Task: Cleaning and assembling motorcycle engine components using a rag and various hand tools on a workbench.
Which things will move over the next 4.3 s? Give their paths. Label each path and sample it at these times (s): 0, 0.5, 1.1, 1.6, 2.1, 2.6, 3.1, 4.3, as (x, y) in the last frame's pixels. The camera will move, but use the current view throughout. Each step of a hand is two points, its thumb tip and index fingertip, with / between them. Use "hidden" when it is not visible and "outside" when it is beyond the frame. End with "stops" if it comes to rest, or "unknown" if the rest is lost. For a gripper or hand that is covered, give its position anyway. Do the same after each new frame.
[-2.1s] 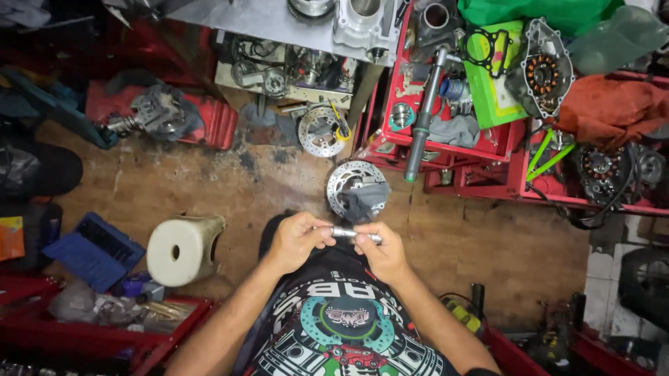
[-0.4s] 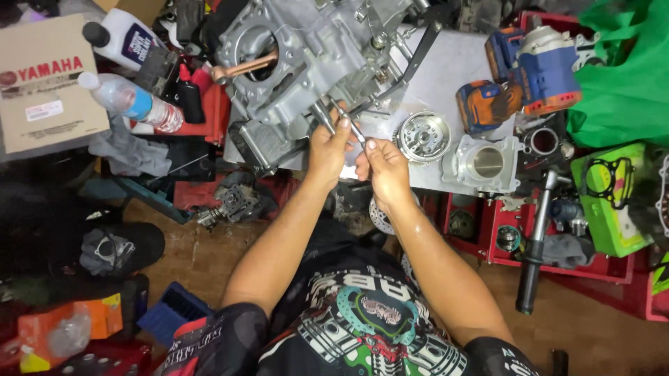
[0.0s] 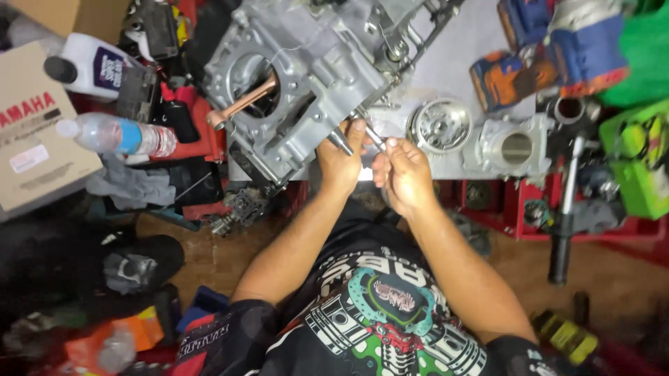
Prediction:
left hand: (361, 119)/(367, 127) (364, 128)/(362, 134) (361, 132)/(362, 126) (365, 136)/(368, 125) stops
right hand: (391, 140)/(384, 149) (370, 150)/(370, 146) (376, 157)/(379, 151) (382, 152)/(387, 143) (387, 151)/(389, 144) (385, 154)/(385, 151) (378, 159)/(380, 158) (391, 154)/(389, 151)

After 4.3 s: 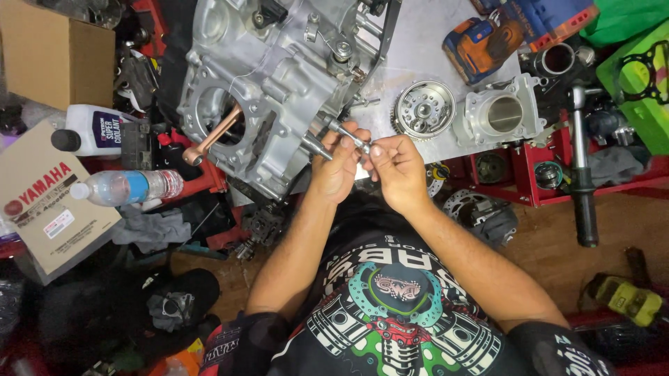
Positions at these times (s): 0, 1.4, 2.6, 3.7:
metal socket with extension bar: (354, 139) (365, 156) (387, 156) (379, 152)
left hand: (351, 138)/(354, 127) (375, 158)/(370, 148) (380, 177)/(373, 158) (391, 199)/(387, 184)
right hand: (374, 148)/(373, 146) (372, 177)/(381, 163) (408, 176)/(409, 164) (542, 231)/(551, 224)

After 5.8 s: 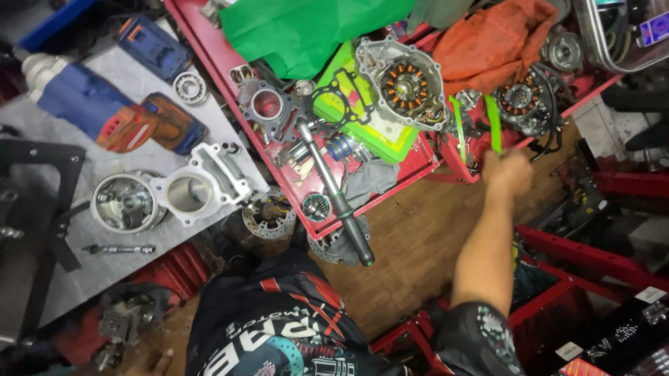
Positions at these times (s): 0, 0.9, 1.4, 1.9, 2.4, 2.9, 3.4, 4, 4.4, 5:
neon green cam chain guide: (493, 125) (208, 305) (78, 364) outside outside outside outside outside outside outside
small gray rag: (368, 182) (368, 182) (367, 185) (179, 351) outside (161, 374) outside outside outside outside
left hand: (176, 348)/(161, 336) (225, 281)/(224, 264) (104, 326)/(114, 303) (82, 351)/(91, 325) (33, 370)/(52, 344) outside/(47, 347) (48, 375)/(54, 345) (5, 360)/(41, 334) (63, 350)/(82, 341) (4, 347)/(10, 330)
right hand: (492, 152)/(500, 155) (289, 273)/(293, 264) (382, 183)/(387, 180) (175, 345)/(172, 330) (165, 365)/(169, 339) (149, 359)/(156, 347) outside/(77, 369) outside outside outside

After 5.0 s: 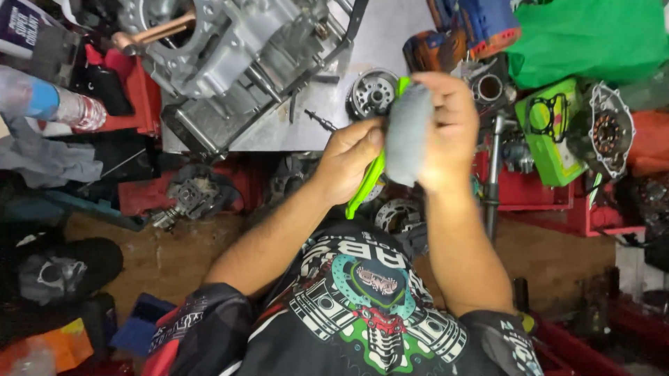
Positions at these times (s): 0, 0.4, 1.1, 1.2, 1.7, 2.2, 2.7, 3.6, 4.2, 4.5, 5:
neon green cam chain guide: (377, 162) (379, 135) (352, 129) (344, 127) (334, 125) (336, 125) (350, 123) (410, 146) (400, 167) (388, 152) (393, 141)
small gray rag: (408, 134) (375, 173) (349, 237) (349, 241) (353, 247) (356, 248) (353, 234) (388, 214) (452, 169) (418, 185) (365, 206)
left hand: (380, 133)/(394, 124) (371, 118)/(388, 114) (337, 109)/(361, 89) (328, 104)/(352, 83) (314, 87)/(337, 71) (314, 89)/(339, 73) (332, 107)/(359, 90) (395, 161)/(411, 159) (383, 168)/(397, 170) (377, 153)/(388, 152) (373, 151)/(387, 139)
right hand: (420, 98)/(420, 81) (381, 157)/(400, 135) (357, 223)/(365, 204) (356, 226)/(361, 207) (359, 229)/(366, 210) (365, 230)/(370, 211) (367, 218)/(375, 205) (408, 188)/(415, 180) (469, 133)/(473, 119) (437, 153)/(443, 143) (370, 177)/(386, 169)

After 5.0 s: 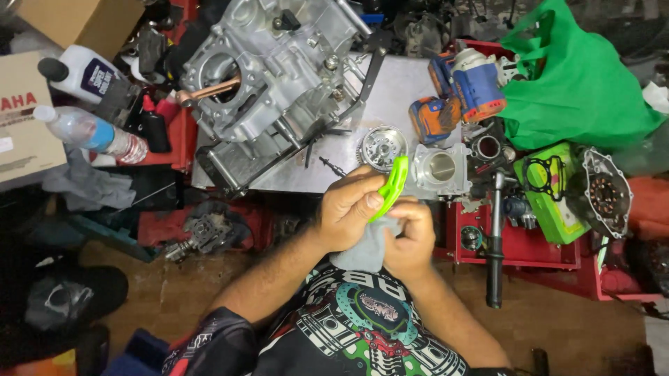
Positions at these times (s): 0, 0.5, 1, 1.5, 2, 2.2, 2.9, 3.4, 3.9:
neon green cam chain guide: (394, 188) (299, 191) (240, 183) (134, 133) (162, 115) (195, 107) (223, 102) (217, 96) (221, 85)
small gray rag: (368, 245) (339, 255) (352, 211) (410, 228) (397, 223) (395, 224) (393, 219) (398, 197) (396, 195)
left hand: (376, 195)/(388, 185) (299, 179)/(322, 188) (214, 190)/(210, 176) (74, 141)/(70, 134) (145, 114)/(133, 107) (192, 105)/(174, 97) (215, 100)/(196, 91) (223, 95)/(206, 85) (232, 84)/(217, 73)
right hand: (373, 219)/(388, 212) (346, 236)/(339, 216) (365, 201)/(362, 188) (429, 220)/(432, 203) (415, 216)/(417, 206) (412, 216)/(414, 207) (409, 216)/(408, 200) (366, 207)/(367, 191) (352, 189)/(348, 173)

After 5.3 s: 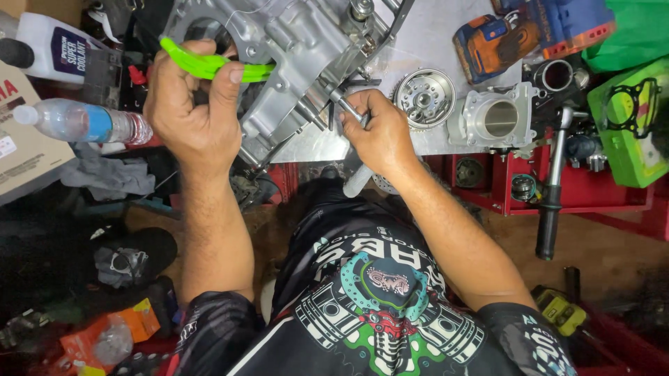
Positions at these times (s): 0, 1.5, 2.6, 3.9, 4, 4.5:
metal socket with extension bar: (350, 110) (337, 102) (348, 113) (352, 114) (353, 113) (347, 116)
neon green cam chain guide: (215, 69) (216, 72) (214, 117) (214, 117) (214, 117) (203, 107)
left hand: (232, 65)/(210, 51) (230, 73)/(207, 51) (337, 154)/(341, 142) (345, 112)/(349, 112) (344, 118)/(348, 119) (217, 102)/(183, 80)
right hand: (346, 117)/(350, 107) (340, 109)/(345, 105) (354, 129)/(364, 115) (362, 134)/(371, 138) (358, 134)/(372, 139) (367, 119)/(356, 137)

